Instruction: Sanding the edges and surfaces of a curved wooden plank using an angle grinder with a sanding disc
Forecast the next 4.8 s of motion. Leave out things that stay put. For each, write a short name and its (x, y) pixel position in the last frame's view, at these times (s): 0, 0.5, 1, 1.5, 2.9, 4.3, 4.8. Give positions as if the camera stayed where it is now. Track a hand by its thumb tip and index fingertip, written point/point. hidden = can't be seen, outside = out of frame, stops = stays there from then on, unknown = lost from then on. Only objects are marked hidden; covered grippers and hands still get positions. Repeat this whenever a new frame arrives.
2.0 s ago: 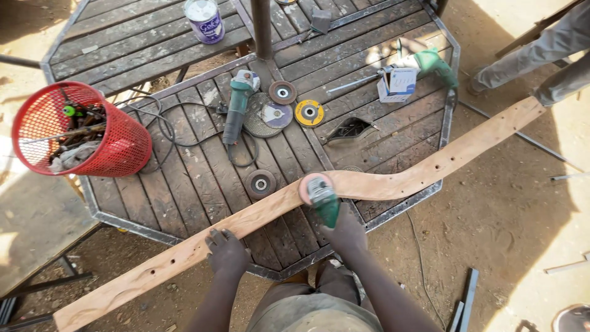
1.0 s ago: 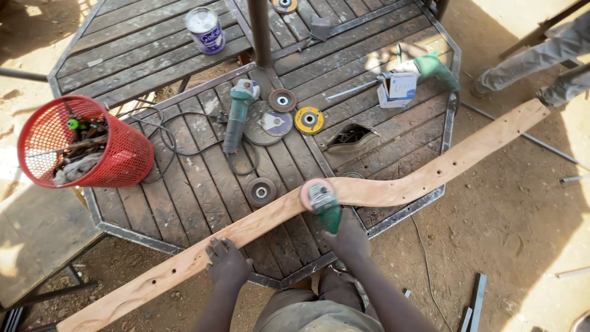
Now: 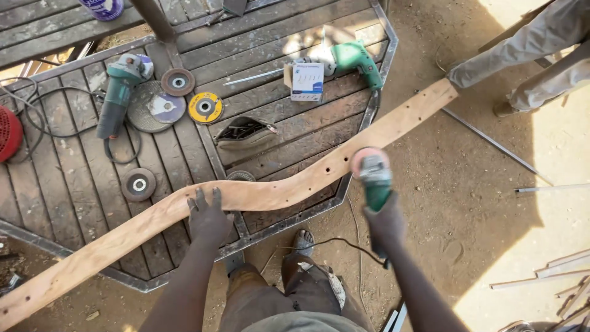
long curved wooden plank: (235, 196) (221, 195) (213, 218) (208, 218) (217, 218) (201, 217) (197, 216)
green angle grinder with pink sanding disc: (376, 183) (380, 213) (353, 211) (253, 250) (265, 250) (382, 203) (304, 243)
left hand: (232, 213)/(216, 189) (255, 203)/(260, 180) (214, 225)/(185, 193) (160, 238)/(162, 207) (164, 233)/(165, 210) (247, 230)/(240, 206) (229, 227)/(233, 205)
right hand: (361, 208)/(384, 195) (367, 240)/(384, 227) (339, 236)/(364, 226) (251, 282)/(269, 259) (257, 283)/(282, 258) (374, 231)/(396, 213) (315, 272)/(322, 240)

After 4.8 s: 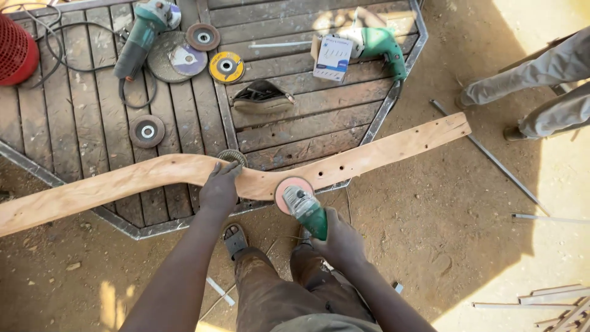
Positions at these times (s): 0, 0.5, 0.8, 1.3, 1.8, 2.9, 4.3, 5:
long curved wooden plank: (201, 171) (201, 172) (202, 172) (208, 169) (211, 182) (196, 184) stops
green angle grinder with pink sanding disc: (307, 210) (397, 174) (323, 187) (427, 159) (409, 171) (473, 170) (396, 207) (420, 200)
left hand: (231, 188)/(239, 167) (237, 190)/(244, 168) (233, 194)/(241, 170) (273, 188)/(265, 167) (289, 202)/(291, 178) (261, 206)/(269, 183) (263, 210)/(267, 182) (267, 213)/(268, 181)
right hand: (314, 240)/(325, 211) (383, 199)/(408, 188) (327, 216)/(339, 188) (410, 182)/(438, 172) (403, 198)/(422, 182) (454, 185)/(477, 188) (395, 233)/(410, 214) (412, 225)/(429, 212)

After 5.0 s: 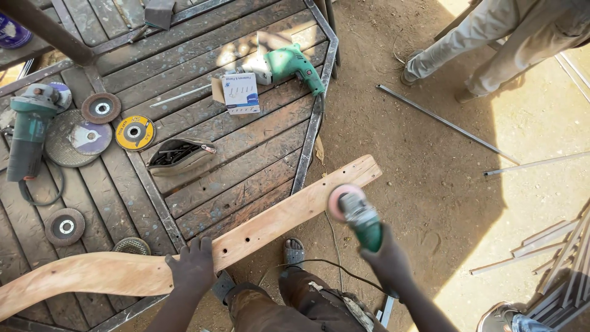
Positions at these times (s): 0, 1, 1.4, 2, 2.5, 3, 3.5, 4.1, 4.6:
long curved wooden plank: (124, 274) (127, 274) (124, 275) (119, 277) (114, 280) (94, 277) (95, 275) (123, 274) (124, 270)
green angle grinder with pink sanding disc: (361, 219) (308, 253) (375, 211) (315, 249) (368, 210) (249, 267) (269, 265) (310, 260) (197, 282)
left hand: (214, 276)/(207, 239) (209, 271)/(207, 240) (216, 274)/(206, 240) (212, 274)/(207, 241) (216, 278)/(208, 244) (133, 285)/(154, 254) (140, 284)/(150, 252) (120, 288)/(111, 254) (31, 325)/(15, 291)
right hand: (358, 250)/(374, 229) (318, 284)/(324, 254) (366, 239)/(387, 229) (318, 285)/(333, 255) (355, 239)/(380, 221) (259, 303)/(269, 268) (258, 303)/(282, 277) (293, 288)/(320, 276) (187, 318)/(212, 292)

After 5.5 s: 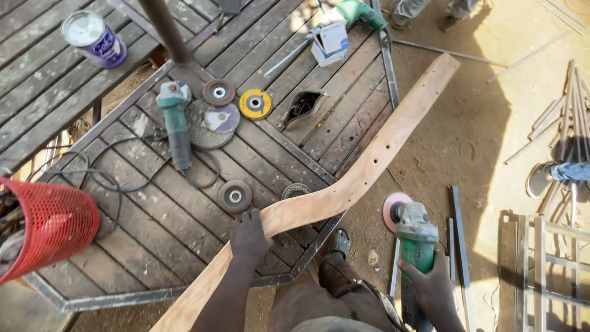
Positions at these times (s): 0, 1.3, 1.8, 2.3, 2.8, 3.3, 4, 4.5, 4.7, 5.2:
long curved wooden plank: (304, 209) (344, 148) (322, 173) (325, 172) (311, 191) (315, 187) (257, 231) (264, 229) (238, 253) (208, 284)
green angle grinder with pink sanding disc: (416, 240) (429, 204) (390, 188) (312, 233) (264, 278) (237, 316) outside outside outside outside
left hand: (268, 240)/(256, 214) (329, 184)/(311, 163) (275, 247)/(250, 235) (204, 321)/(179, 314) outside outside outside outside outside outside
right hand: (401, 263)/(421, 249) (418, 225)/(423, 222) (395, 225)/(392, 202) (317, 271)/(330, 236) (270, 320)/(284, 283) outside/(257, 318) outside outside outside outside

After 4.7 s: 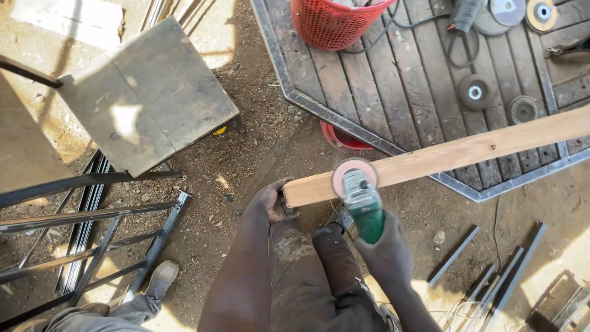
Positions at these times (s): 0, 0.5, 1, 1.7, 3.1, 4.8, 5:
long curved wooden plank: (553, 128) (519, 138) (514, 138) (551, 129) (586, 120) outside outside
green angle grinder with pink sanding disc: (363, 202) (336, 210) (322, 212) (413, 206) (326, 210) (385, 214) (374, 220)
left hand: (290, 181)/(294, 181) (261, 172)/(296, 182) (255, 172)/(294, 183) (286, 179)/(294, 185) (261, 176)/(295, 181) (275, 179)/(286, 181) (277, 178)/(287, 183)
right hand: (358, 241)/(380, 218) (334, 245)/(357, 214) (319, 246)/(342, 220) (395, 236)/(425, 229) (328, 240)/(347, 212) (387, 247)/(406, 225) (386, 256)/(397, 227)

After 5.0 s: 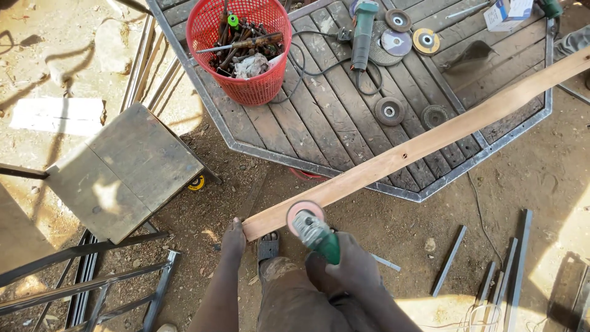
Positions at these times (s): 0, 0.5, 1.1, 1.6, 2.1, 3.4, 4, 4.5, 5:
long curved wooden plank: (489, 111) (481, 115) (483, 114) (495, 105) (506, 105) (487, 113) (494, 105) (499, 107) (498, 109)
green angle grinder with pink sanding disc: (316, 236) (369, 207) (331, 225) (473, 158) (423, 185) (484, 149) (541, 129) (462, 150) (572, 105)
left hand: (234, 218)/(247, 220) (222, 216)/(245, 219) (258, 220)/(239, 219) (326, 209)/(317, 185) (328, 204)/(323, 182) (322, 197)/(318, 187) (353, 196)/(336, 176) (364, 190)/(348, 173) (419, 162)/(407, 144)
right hand: (330, 266)/(338, 238) (362, 240)/(383, 225) (336, 256)/(351, 230) (451, 187)/(479, 178) (433, 216)/(441, 194) (481, 179)/(496, 167) (526, 160)/(544, 155) (482, 178)/(483, 157) (563, 134)/(572, 125)

